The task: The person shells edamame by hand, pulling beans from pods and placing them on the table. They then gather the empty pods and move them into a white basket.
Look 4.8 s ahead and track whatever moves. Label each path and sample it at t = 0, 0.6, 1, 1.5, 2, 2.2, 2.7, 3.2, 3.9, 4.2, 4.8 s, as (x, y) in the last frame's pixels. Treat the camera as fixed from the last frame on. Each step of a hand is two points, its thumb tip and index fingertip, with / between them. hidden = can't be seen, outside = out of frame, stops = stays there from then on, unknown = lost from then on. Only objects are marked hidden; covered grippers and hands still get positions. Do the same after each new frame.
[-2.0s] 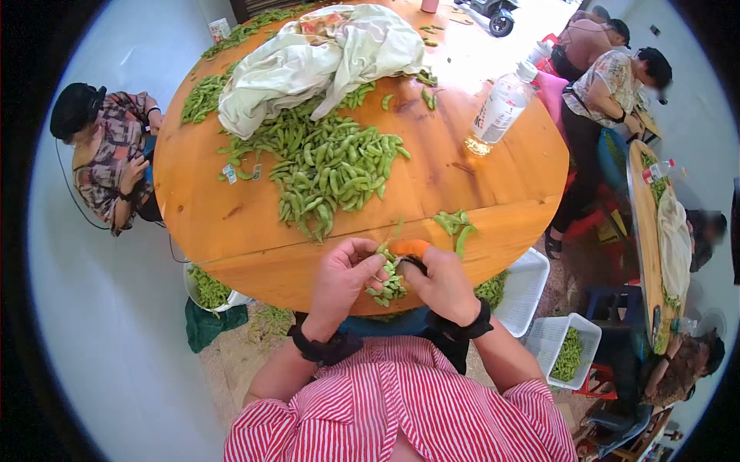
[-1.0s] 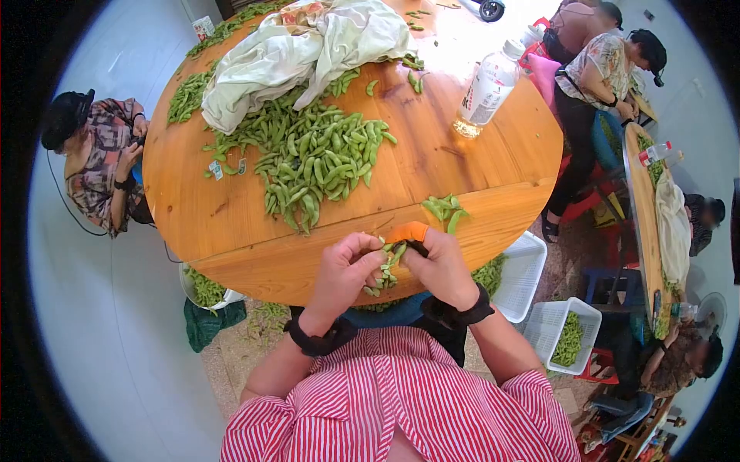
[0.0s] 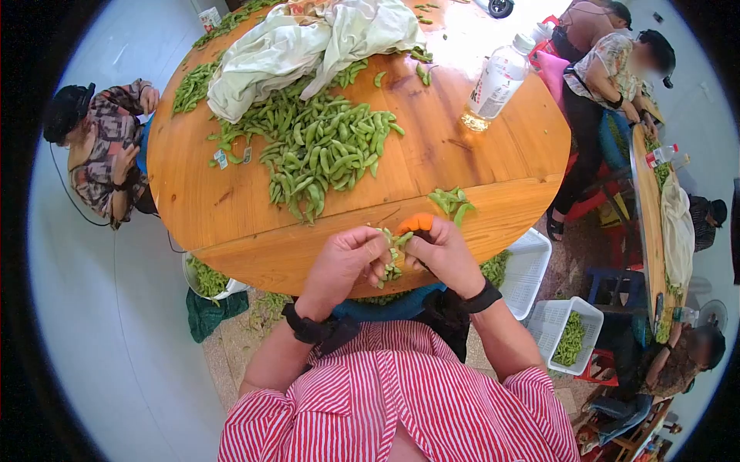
small black-handled knife: (421, 239) (423, 262) (422, 238) (418, 238) (419, 274) (421, 268) (414, 240) (415, 240) (421, 271) (419, 256) (411, 248)
left hand: (384, 237)/(390, 247) (379, 232)/(384, 235) (392, 245)/(388, 240) (389, 245)/(386, 245) (369, 223)/(380, 233) (376, 228)/(383, 236) (381, 227)/(384, 231) (385, 231)/(385, 235) (386, 247)/(385, 239) (384, 240)/(387, 237) (382, 239)/(391, 235)

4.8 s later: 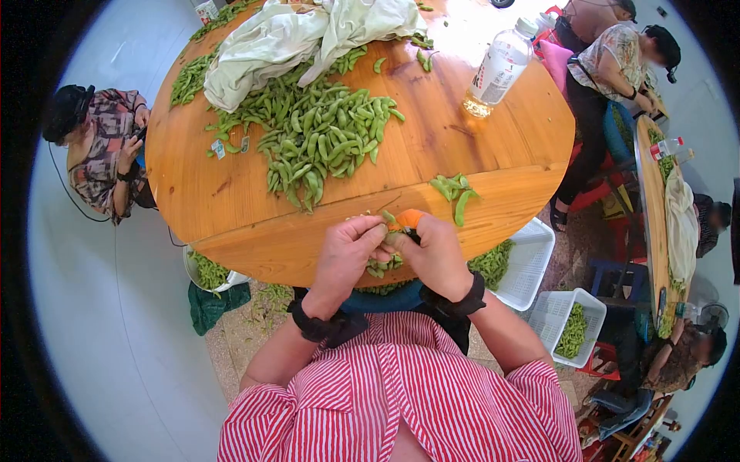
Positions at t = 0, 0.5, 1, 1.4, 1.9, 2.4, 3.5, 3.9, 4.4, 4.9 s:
small black-handled knife: (412, 236) (431, 224) (443, 215) (442, 216) (426, 228) (423, 228) (429, 230) (426, 224) (420, 232) (426, 230)
green edamame pod: (391, 230) (386, 227) (398, 218) (395, 213) (406, 226) (404, 229) (401, 231) (399, 229) (397, 238) (396, 240)
left hand: (382, 227)/(391, 223) (383, 234)/(382, 221) (394, 216)/(395, 213) (395, 219)/(398, 213) (399, 230)/(398, 224) (397, 228)/(396, 225) (390, 227)/(398, 231) (390, 224)/(399, 230) (396, 223)/(404, 233) (396, 221)/(400, 234)
right hand: (392, 236)/(398, 228) (411, 226)/(412, 218) (423, 221)/(427, 212) (437, 213)/(429, 201) (419, 228)/(420, 225) (416, 231)/(419, 225) (416, 233)/(413, 233) (405, 233)/(409, 230) (408, 233)/(412, 225) (408, 235)/(418, 228)

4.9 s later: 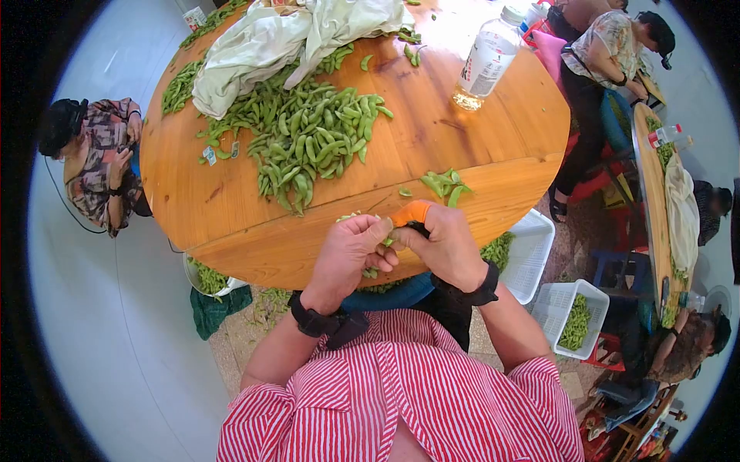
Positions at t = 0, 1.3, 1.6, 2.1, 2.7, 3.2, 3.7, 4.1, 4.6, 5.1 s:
small black-handled knife: (416, 229) (409, 250) (410, 224) (413, 198) hidden hidden hidden (414, 197) (410, 213) (400, 226)
green edamame pod: (387, 240) (379, 223) (383, 225) (409, 236) (409, 236) hidden hidden hidden hidden hidden
green edamame pod: hidden hidden hidden hidden hidden hidden hidden (326, 143) (346, 191) (378, 222)
small pile of empty pods: (445, 185) (445, 185) (445, 185) (447, 180) (468, 180) (464, 185) (460, 172) (473, 181) stops
left hand: (385, 221)/(391, 234) (372, 227)/(373, 218) (378, 232)/(377, 220) (355, 226)/(361, 214) (364, 237)/(360, 216) (358, 256)/(350, 224) (346, 227)/(340, 196) (333, 163)/(328, 148) (347, 197)/(347, 191) (367, 229)/(364, 219)
right hand: (398, 235)/(408, 227) (383, 217)/(382, 224) (386, 220)/(390, 222) (400, 196)/(408, 190) (426, 214)/(436, 197) (388, 206)/(395, 203) (447, 198)/(455, 194) (419, 200)/(409, 188) (401, 215)/(396, 199) (388, 227)/(393, 220)

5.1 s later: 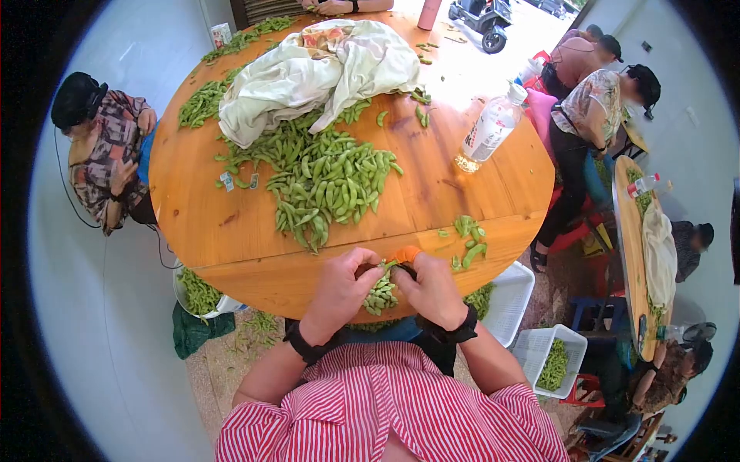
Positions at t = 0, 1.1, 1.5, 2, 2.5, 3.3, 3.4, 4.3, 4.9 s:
small black-handled knife: (407, 270) (409, 273) (408, 275) (415, 272) (423, 268) (438, 261) (427, 260) (413, 271) (409, 274)
green edamame pod: (388, 266) (389, 273) (386, 277) (391, 272) (437, 258) hidden hidden (446, 256) (446, 256)
green edamame pod: hidden hidden hidden hidden hidden (353, 210) (379, 231) (395, 267) (392, 274)
left hand: (379, 271)/(376, 262) (384, 277)/(380, 272) (382, 270)/(386, 279) (378, 274)/(380, 264) (366, 237)/(362, 226) (350, 209)/(345, 206) (366, 237)/(364, 232) (388, 280)/(391, 269) (385, 288)/(385, 280)
right hand: (398, 271)/(401, 265) (399, 276)/(397, 273) (396, 281)/(393, 277) (402, 275)/(403, 270) (448, 259)/(449, 253) (425, 262)/(423, 251) (416, 262)/(413, 252) (407, 271)/(406, 263) (400, 280)/(400, 280)

